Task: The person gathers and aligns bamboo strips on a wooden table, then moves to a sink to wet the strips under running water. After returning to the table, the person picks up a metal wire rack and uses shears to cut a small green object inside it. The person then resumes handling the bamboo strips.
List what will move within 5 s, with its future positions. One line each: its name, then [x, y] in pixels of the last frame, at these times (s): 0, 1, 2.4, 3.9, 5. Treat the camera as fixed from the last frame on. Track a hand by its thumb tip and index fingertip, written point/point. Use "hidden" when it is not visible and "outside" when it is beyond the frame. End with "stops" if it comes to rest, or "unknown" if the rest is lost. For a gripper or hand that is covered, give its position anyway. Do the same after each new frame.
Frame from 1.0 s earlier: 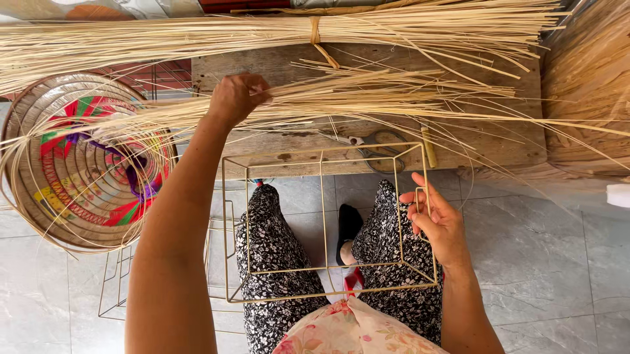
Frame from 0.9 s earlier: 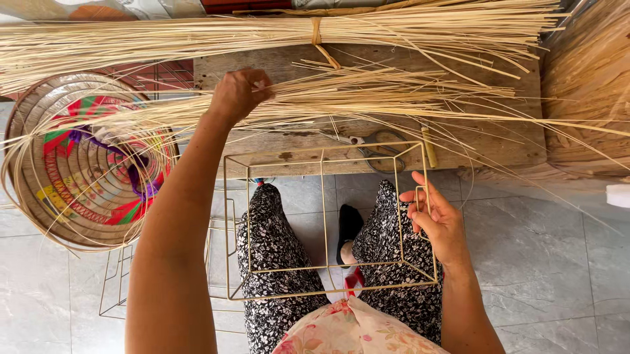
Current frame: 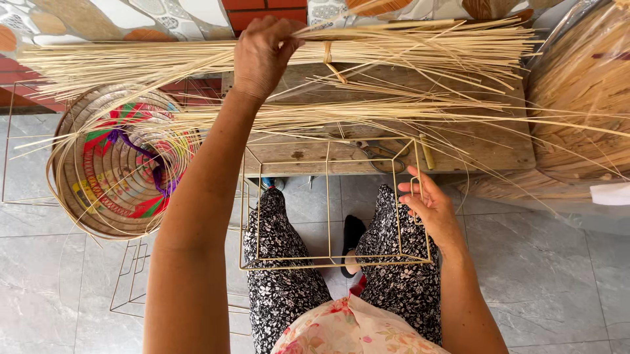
loose bunch of bamboo strips: [315, 113] [318, 117] [353, 109] [345, 121] [348, 100]
gold rectangular wire rack: [333, 205] [331, 207] [328, 208] [326, 204] [350, 200]
left hand: [303, 40]/[292, 37] [368, 71]/[376, 52] [333, 99]/[329, 79] [304, 122]/[302, 115] [339, 71]/[329, 39]
right hand: [407, 198]/[411, 169] [406, 201]/[411, 174] [492, 117]/[489, 115] [407, 189]/[401, 171] [428, 185]/[424, 167]

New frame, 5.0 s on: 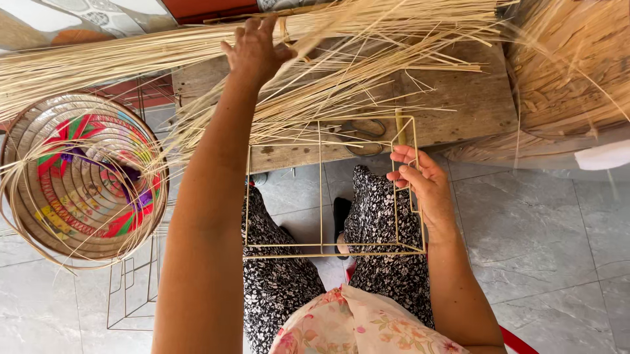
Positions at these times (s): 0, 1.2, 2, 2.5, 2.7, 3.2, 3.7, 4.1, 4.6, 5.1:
gold rectangular wire rack: [327, 191] [312, 206] [331, 208] [347, 240] [350, 238] [321, 233] [320, 231] [327, 234] stops
left hand: [295, 54]/[278, 17] [222, 234]/[224, 219] [245, 270]/[243, 264] [238, 301]/[240, 289] [167, 338]/[173, 279] [224, 249]/[235, 232] [248, 231]/[242, 201] [270, 144]/[269, 115] [294, 119]/[284, 93] [280, 99]/[275, 103]
right hand: [403, 168]/[398, 149] [409, 164]/[387, 158] [421, 220]/[411, 201] [432, 251]/[426, 228] [435, 249]/[429, 235] [404, 260]/[396, 240] [394, 138]/[387, 128] [389, 77]/[386, 60] [397, 79]/[384, 65] [405, 59]/[397, 51]

